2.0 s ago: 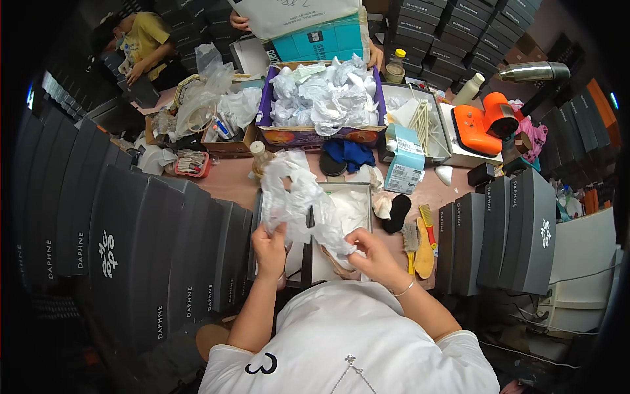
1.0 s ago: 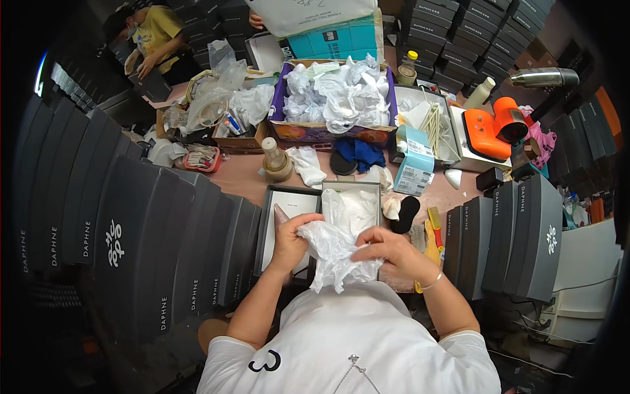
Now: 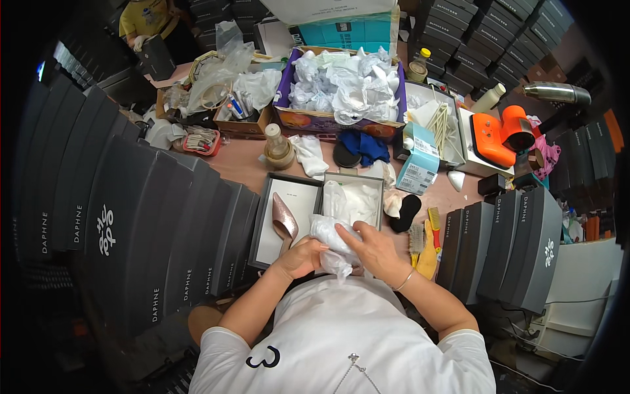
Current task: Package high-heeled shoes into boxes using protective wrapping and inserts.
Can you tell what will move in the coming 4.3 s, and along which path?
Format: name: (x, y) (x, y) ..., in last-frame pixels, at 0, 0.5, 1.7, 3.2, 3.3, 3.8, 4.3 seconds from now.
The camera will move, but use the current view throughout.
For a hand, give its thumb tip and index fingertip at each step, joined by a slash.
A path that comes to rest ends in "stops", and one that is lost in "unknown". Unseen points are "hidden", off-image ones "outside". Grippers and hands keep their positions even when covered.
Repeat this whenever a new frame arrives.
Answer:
pink glitter high-heeled shoe: (285, 223) (285, 223) (285, 223) (290, 233) (294, 233) (312, 257) (312, 254)
white tissue paper sheet: (335, 244) (340, 250) (327, 234) (342, 248) (314, 231) (313, 235) hidden
left hand: (328, 242)/(337, 233) (325, 257)/(330, 244) (316, 233)/(320, 221) (305, 246)/(308, 248) (314, 250)/(318, 244) (330, 269)/(330, 255) (326, 271)/(328, 257)
right hand: (358, 252)/(341, 226) (345, 254)/(345, 238) (353, 249)/(346, 232) (333, 265)/(334, 242) (316, 242)/(315, 222) (316, 247)/(311, 221) (304, 243)/(314, 205)

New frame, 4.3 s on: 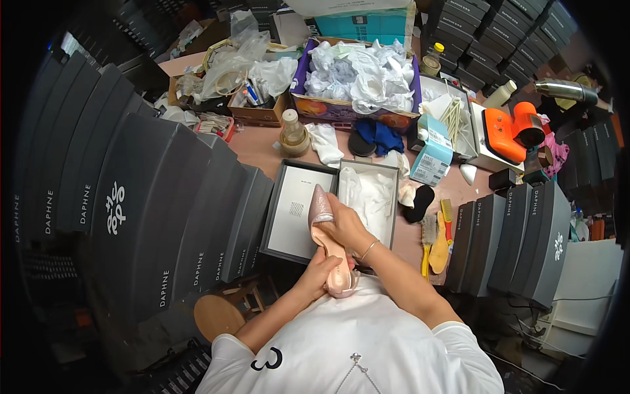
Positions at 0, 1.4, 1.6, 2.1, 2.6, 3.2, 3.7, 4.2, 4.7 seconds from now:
pink glitter high-heeled shoe: (328, 239) (280, 214) stops
pink glitter high-heeled shoe: hidden (307, 215) (322, 213) (336, 221) (348, 225) (352, 229) (362, 228) stops
small crumpled paper wad: hidden (305, 201) (322, 200) (358, 220) (357, 222) (350, 216) (353, 121) hidden hidden
crumpled white tissue sheet: (379, 89) (379, 89) (379, 89) (379, 89) (379, 89) (379, 89) (379, 89) (367, 89) (362, 183)
white fabric shoe wrap: (368, 199) (362, 222) (367, 205) (372, 185) stops
left hand: (339, 259)/(342, 245) (304, 218)/(320, 215) (311, 217)/(327, 211) (323, 213)/(334, 209) (325, 214)/(350, 213) (335, 220)/(353, 228) (355, 222)/(361, 225) (338, 172)/(333, 160) (315, 70)/(307, 65)
right hand: (318, 230)/(328, 193) (368, 238)/(366, 237) (357, 215)/(358, 205) (365, 214)/(358, 209) (358, 231)/(359, 214) (355, 227)/(357, 221) (358, 131)/(363, 125) (377, 100)/(379, 90) (365, 205)/(368, 200)

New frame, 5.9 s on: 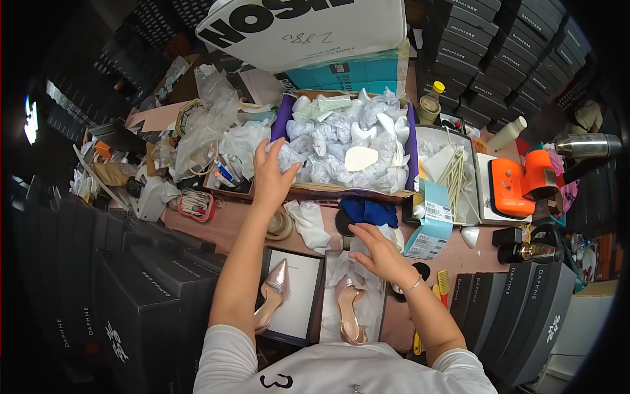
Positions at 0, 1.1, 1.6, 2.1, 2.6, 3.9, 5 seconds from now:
crumpled white tissue sheet: (345, 268) (345, 268) (345, 268) (345, 268) (368, 263) (326, 350) (342, 382)
white tissue paper sheet: (288, 158) (333, 285) (334, 311) (328, 304) (306, 297) (320, 314) (347, 345)
left hand: (299, 169)/(286, 146) (265, 294)/(276, 280) (340, 300)/(336, 304) (300, 300)/(298, 286) (277, 280)/(287, 270) (320, 322)/(325, 304) (341, 324)/(345, 315)
right hand: (352, 257)/(353, 227) (409, 249)/(395, 243) (350, 283)/(349, 275) (372, 266)/(368, 261) (376, 254)/(386, 246) (346, 326)/(347, 318) (357, 337)/(351, 318)

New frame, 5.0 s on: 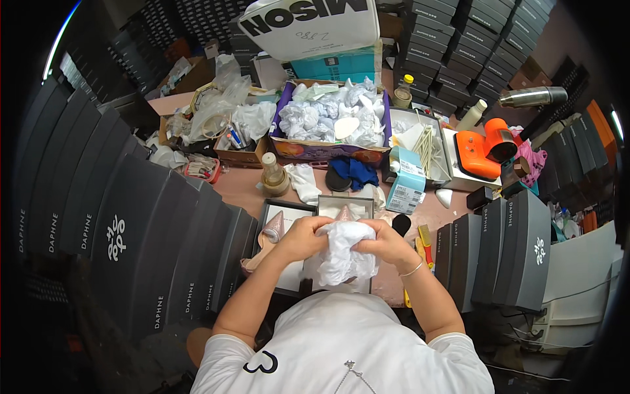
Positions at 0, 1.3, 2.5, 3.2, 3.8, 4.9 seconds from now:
pink glitter high-heeled shoe: (345, 215) (345, 215) (345, 215) (345, 245) (354, 259) (273, 247)
crumpled white tissue sheet: (345, 248) (336, 250) (321, 255) (368, 252) (355, 247) (275, 245)
white tissue paper sheet: (343, 252) (336, 254) (321, 255) (368, 252) (355, 247) (275, 246)
white fabric shoe wrap: (356, 223) (356, 223) (356, 223) (356, 223) (356, 223) (329, 273)
left hand: (336, 233)/(339, 232) (332, 257)/(337, 246) (317, 260)/(315, 253) (346, 253)/(346, 250) (359, 272)/(359, 258) (282, 276)/(285, 267)
right hand: (352, 246)/(345, 230) (350, 257)/(346, 231) (340, 271)/(340, 244) (367, 252)/(371, 242) (351, 255)/(359, 241) (340, 293)/(336, 291)

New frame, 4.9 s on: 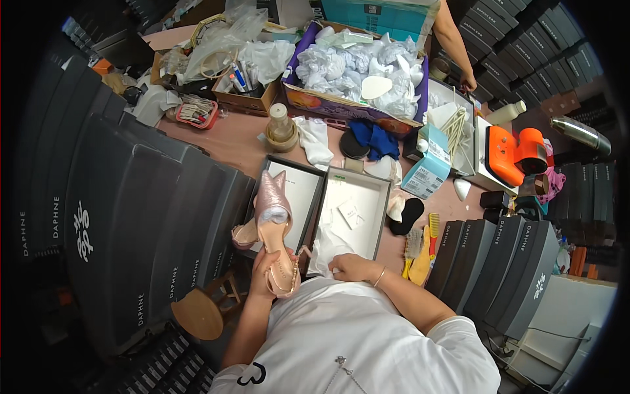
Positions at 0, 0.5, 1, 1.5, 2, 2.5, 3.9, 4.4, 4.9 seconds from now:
pink glitter high-heeled shoe: (250, 227) (250, 227) (250, 227) (250, 227) (250, 227) (250, 227) (372, 228) (339, 218) (339, 218)
pink glitter high-heeled shoe: (275, 232) (307, 234) (294, 238) (289, 249) (294, 281) (309, 283) (371, 284) (380, 305) (360, 310)
crumpled white tissue sheet: (274, 215) (297, 227) (283, 222) (280, 210) (280, 213) (295, 205) hidden hidden hidden
white tissue paper sheet: (274, 215) (297, 227) (283, 222) (280, 210) (280, 213) (295, 205) hidden hidden hidden
white fabric shoe wrap: (329, 251) (341, 242) (343, 228) (344, 232) (425, 207) (347, 220) (352, 235) stops
left hand: (277, 252)/(282, 240) (296, 258)/(298, 245) (286, 255)/(287, 240) (281, 246)/(282, 231) (277, 248)/(285, 237) (286, 238)/(300, 236) (315, 269)/(329, 255) (305, 256)/(321, 262) (304, 238)/(328, 245)
right hand: (336, 271)/(332, 267) (338, 202)/(339, 185) (362, 190)/(361, 184) (348, 251)/(349, 239) (442, 211)/(433, 197) (347, 242)/(345, 233) (369, 265)/(357, 245) (347, 236)/(343, 220) (396, 234)/(406, 225)

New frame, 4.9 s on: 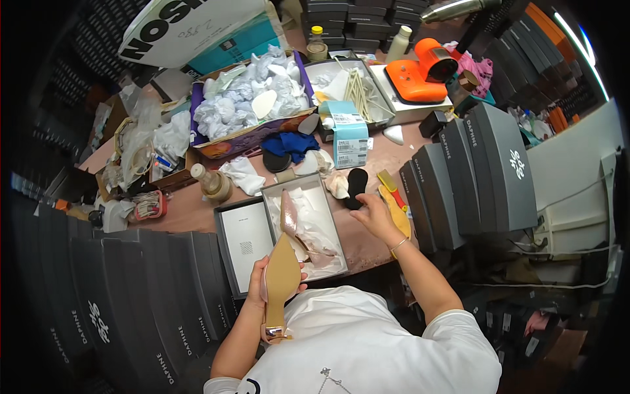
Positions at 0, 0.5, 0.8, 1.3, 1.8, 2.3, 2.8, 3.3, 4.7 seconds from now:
pink glitter high-heeled shoe: (281, 283) (290, 292) (296, 284) (282, 285) (269, 283) (269, 292) (269, 291) (298, 293) (314, 368)
small cream cleaning cloth: (338, 185) (331, 188) (315, 230) (275, 215) (205, 178) (265, 150) (210, 179) (284, 253) (321, 370)
clear plastic bottle: (209, 180) (209, 180) (209, 180) (209, 180) (207, 185) (239, 151) (214, 183) (212, 178) (212, 178)
left hand: (266, 257)/(293, 253) (266, 276)/(289, 262) (269, 265)/(292, 250) (254, 269)/(279, 255) (243, 271)/(266, 258) (242, 281)/(265, 266) (245, 279)/(264, 262) (274, 265)/(291, 250) (293, 359)/(303, 345)
right hand: (350, 209)/(355, 198) (329, 185)/(333, 176) (315, 235)/(314, 222) (276, 224)/(266, 211) (216, 176)/(193, 170) (260, 137)/(265, 128) (218, 176)/(201, 165) (295, 262)/(288, 259) (317, 361)/(317, 359)

